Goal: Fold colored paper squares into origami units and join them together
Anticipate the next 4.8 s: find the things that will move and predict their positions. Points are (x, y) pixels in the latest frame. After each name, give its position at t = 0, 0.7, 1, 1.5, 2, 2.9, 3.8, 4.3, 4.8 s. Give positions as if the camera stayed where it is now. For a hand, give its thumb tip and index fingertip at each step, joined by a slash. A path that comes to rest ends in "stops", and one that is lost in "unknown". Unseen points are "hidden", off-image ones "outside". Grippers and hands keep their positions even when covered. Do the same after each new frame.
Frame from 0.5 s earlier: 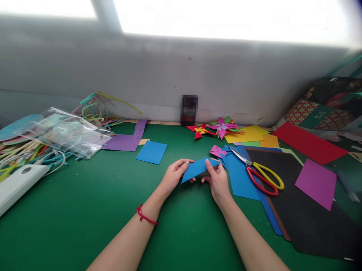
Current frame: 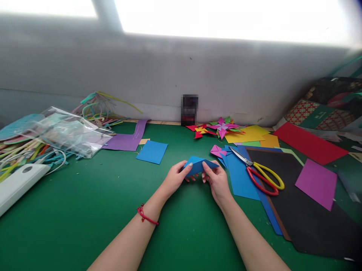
blue folded paper square: (198, 166) (196, 170) (196, 169) (200, 164) (199, 167) (193, 175) stops
left hand: (193, 165)/(196, 169) (193, 166)/(196, 169) (189, 162)/(194, 165) (192, 165)/(189, 153) (195, 178)/(197, 166) (187, 187)/(192, 184) (183, 185)/(185, 189) (183, 183)/(186, 185) (183, 178)/(186, 181)
right hand: (205, 165)/(207, 166) (203, 166)/(202, 166) (205, 164)/(204, 165) (209, 163)/(208, 162) (212, 167)/(210, 165) (201, 183)/(199, 184) (202, 184)/(202, 186) (205, 184)/(203, 185) (204, 180)/(204, 183)

